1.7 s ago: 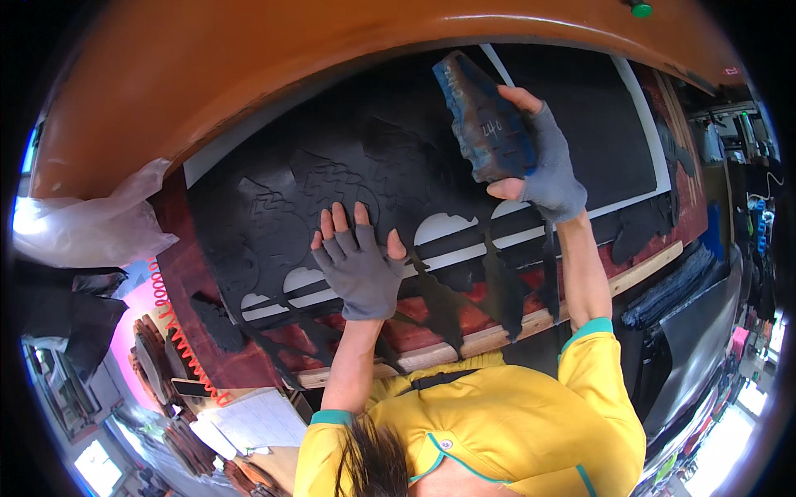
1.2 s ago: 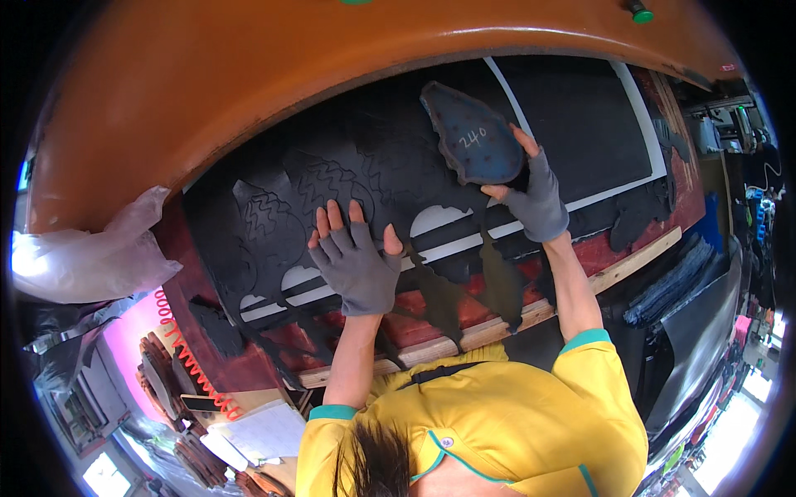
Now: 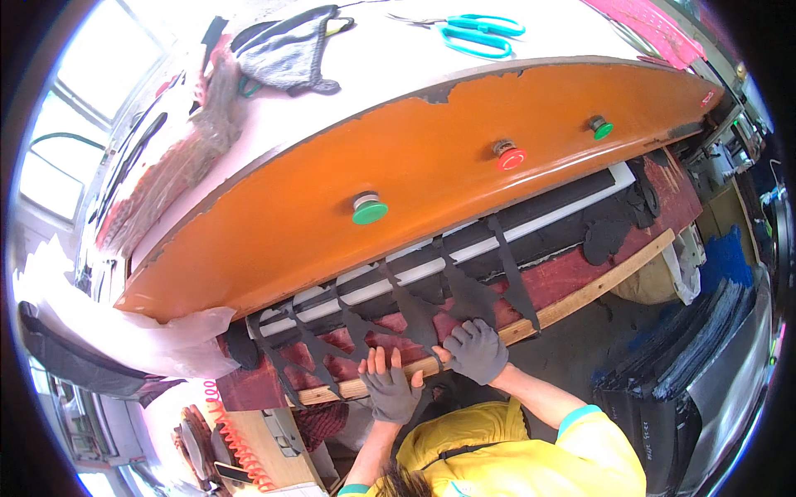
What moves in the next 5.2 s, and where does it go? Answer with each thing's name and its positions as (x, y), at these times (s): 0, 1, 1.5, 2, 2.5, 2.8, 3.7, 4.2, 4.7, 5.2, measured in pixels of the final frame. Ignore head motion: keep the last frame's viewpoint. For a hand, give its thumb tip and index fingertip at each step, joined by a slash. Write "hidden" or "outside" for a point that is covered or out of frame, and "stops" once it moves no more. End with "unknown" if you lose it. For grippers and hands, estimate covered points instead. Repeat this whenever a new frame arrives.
blue metal cutting die marked 240: hidden (446, 246) (464, 308) (494, 261) (480, 252) (486, 281) (495, 281) stops
black leather sheet with cut-outs: (398, 280) (398, 280) (380, 319) (397, 339) (380, 342) (384, 337) (397, 362) (400, 333) (383, 319) (406, 306)
red sliding press table with wooden edge: (454, 317) (433, 374) (436, 417) stops
stack of black leather cut pieces: hidden hidden hidden hidden hidden hidden (316, 400) (335, 260) (365, 257) (394, 255)
left hand: (420, 366)/(396, 346) (440, 397)/(421, 385) (453, 383)/(429, 354) (454, 421)/(447, 387) (343, 438)/(322, 437) (313, 449)/(314, 441) (327, 451)/(346, 459) (347, 465)/(346, 464) (382, 442)/(396, 445) (435, 427)/(450, 433)
right hand: (437, 349)/(453, 345) (471, 351)/(478, 337) (494, 335)/(456, 275) (518, 297)/(485, 226) (510, 283)/(474, 226) (498, 305)/(478, 240) (342, 404)/(319, 394) (336, 268)/(350, 242) (406, 406)/(382, 384) (435, 245)/(442, 226)

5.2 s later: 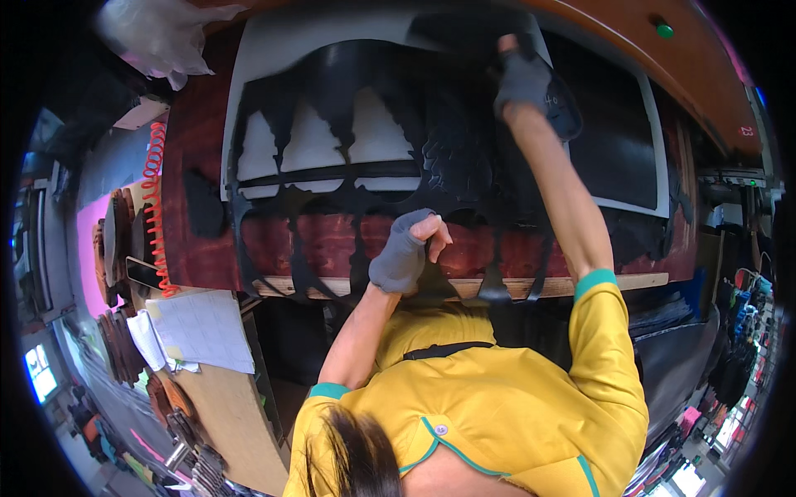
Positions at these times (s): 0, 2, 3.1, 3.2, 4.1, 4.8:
blue metal cutting die marked 240: (562, 109) (562, 109) (562, 109) (562, 109) (529, 66) (577, 99)
black leather sheet with cut-outs: (410, 124) (361, 119) (361, 119) (361, 119) (361, 119) (386, 129)
stack of black leather cut pieces: (463, 35) hidden (366, 111) (346, 116) (195, 186) (204, 185)
left hand: (432, 217)/(440, 239) (479, 270)/(475, 241) (359, 133)/(336, 125) (328, 142)/(302, 140) (202, 209)/(183, 211) (282, 115)/(267, 93)
right hand: (510, 39)/(516, 36) (610, 13)/(610, 11) (391, 71)/(387, 67) (399, 62)/(395, 62) (501, 86)/(538, 52) (569, 132)/(592, 73)

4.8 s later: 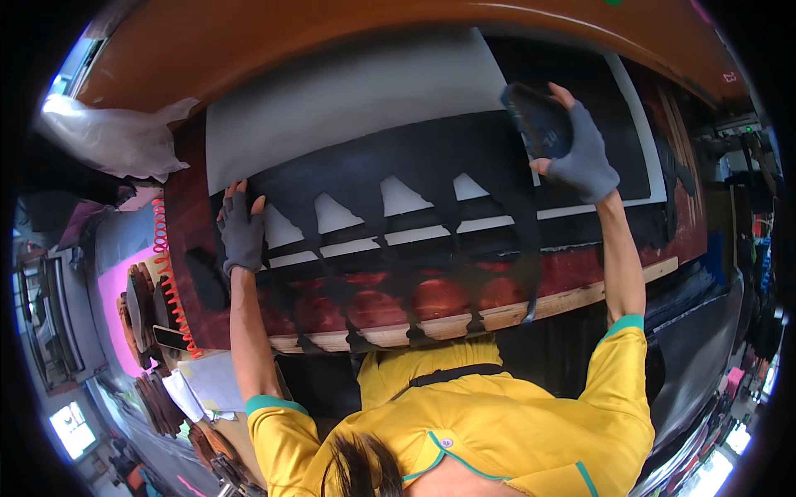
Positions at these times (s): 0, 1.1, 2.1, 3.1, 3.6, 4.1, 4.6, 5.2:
blue metal cutting die marked 240: (539, 121) (472, 168) (452, 118) (454, 127) (445, 111) (468, 152) stops
black leather sheet with cut-outs: (367, 180) (363, 178) (358, 147) (355, 161) (316, 146) (364, 198) stops
red sliding press table with wooden edge: (442, 296) (442, 296) (442, 296) (442, 296) (442, 296) (473, 270) (487, 263) (410, 262)
left hand: (260, 199)/(243, 179) (354, 175)/(322, 147) (320, 152)/(292, 131) (415, 217)/(396, 184) (402, 205)/(382, 174) (416, 184)/(363, 152) (427, 279)/(391, 245) (434, 296)/(421, 295)
right hand: (535, 160)/(550, 85) (503, 155)/(464, 139) (452, 157)/(486, 115) (457, 171)/(482, 137) (437, 159)/(477, 118) (497, 280)/(518, 280) (502, 271)/(516, 276) (517, 263)/(524, 271)

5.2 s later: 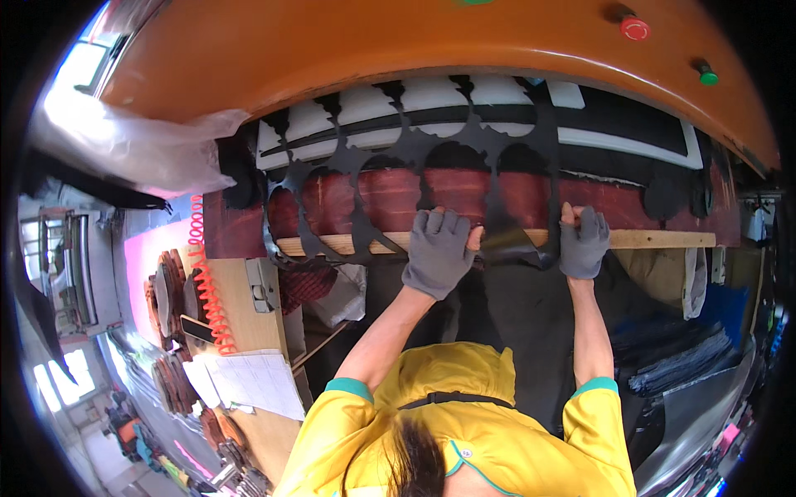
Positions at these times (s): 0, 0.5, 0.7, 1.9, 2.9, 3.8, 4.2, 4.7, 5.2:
blue metal cutting die marked 240: (514, 87) (514, 87) (520, 126) (609, 153) (602, 173) stops
black leather sheet with cut-outs: (404, 149) (404, 149) (396, 162) (401, 211) (388, 203) (404, 201) (404, 210) (405, 223) (386, 224)
red sliding press table with wooden edge: (454, 193) (509, 333) stops
black leather cut piece: hidden hidden hidden hidden (534, 186) (517, 207) (525, 215) (532, 222) (552, 193)
left hand: (477, 233)/(462, 230) (478, 247)/(461, 231) (488, 196)/(463, 158) (555, 261)/(550, 197) (543, 194)/(538, 161) (524, 247)/(516, 187) (517, 237)/(523, 205) (526, 270)/(497, 211) (499, 233)/(461, 171)
right hand: (566, 208)/(573, 217) (580, 213)/(594, 205) (515, 160)/(552, 104) (593, 166)/(619, 111) (548, 219)/(544, 203) (534, 199)/(514, 208) (546, 211)/(530, 216) (573, 210)/(555, 212) (587, 226)/(558, 205)

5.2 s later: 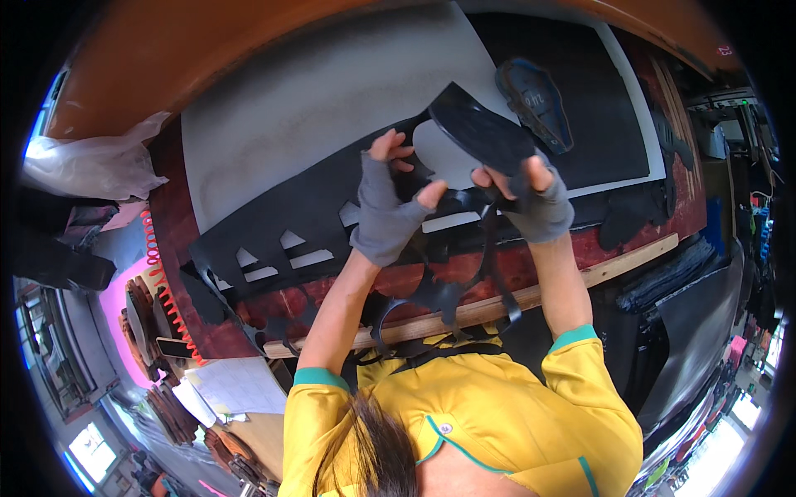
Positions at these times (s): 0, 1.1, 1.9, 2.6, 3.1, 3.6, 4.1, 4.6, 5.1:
blue metal cutting die marked 240: (536, 104) (536, 104) (536, 104) (536, 104) (536, 104) (536, 104) (536, 104) (536, 104) (535, 83)
black leather sheet with cut-outs: (330, 199) (339, 169) (316, 186) (319, 185) (319, 182) (312, 178) (317, 185) (315, 189) (327, 176)
black leather cut piece: (483, 130) (266, 243) hidden hidden hidden hidden hidden hidden hidden
left hand: (438, 182)/(387, 128) (239, 273)/(229, 267) (383, 218)/(365, 224) (326, 258)/(352, 280) (306, 298)/(326, 298) (353, 259)/(312, 203) (341, 261)/(334, 239) (221, 323)/(206, 317) (208, 286)/(184, 297)
right hand: (528, 157)/(492, 141) (480, 78)/(496, 67) (376, 195)/(371, 194) (406, 190)/(402, 186) (430, 179)/(426, 176) (387, 157)/(379, 163) (342, 197)/(343, 183) (411, 139)/(413, 125) (521, 103)/(558, 70)

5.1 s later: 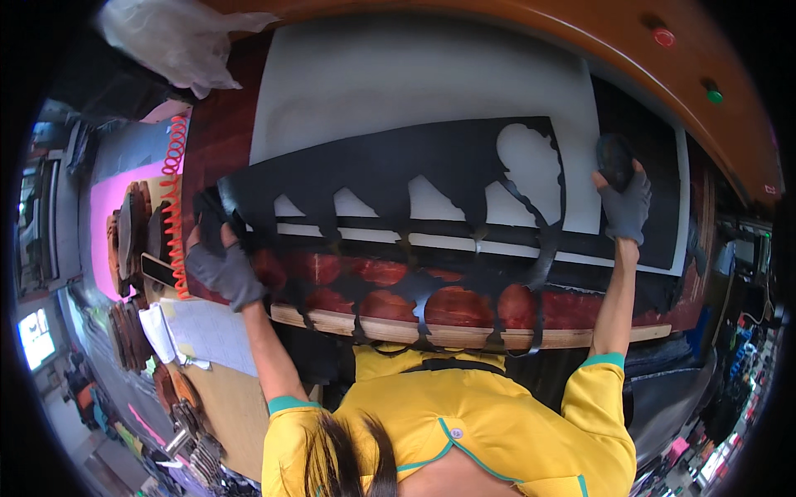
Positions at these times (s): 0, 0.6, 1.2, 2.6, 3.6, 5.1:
blue metal cutting die marked 240: (614, 162) (590, 170) (528, 169) (466, 171) (465, 194) (468, 166)
black leather sheet with cut-outs: (398, 162) (403, 164) (410, 177) (331, 182) (340, 180) (340, 180)
left hand: (230, 223)/(198, 226) (373, 178)/(348, 150) (379, 187)/(353, 158) (415, 204)/(391, 153) (415, 224)/(393, 168) (420, 193)/(401, 140)
right hand: (596, 174)/(636, 159) (593, 187)/(601, 136) (529, 217)/(542, 150) (477, 227)/(515, 156) (494, 256)/(516, 193) (471, 211)/(528, 157)

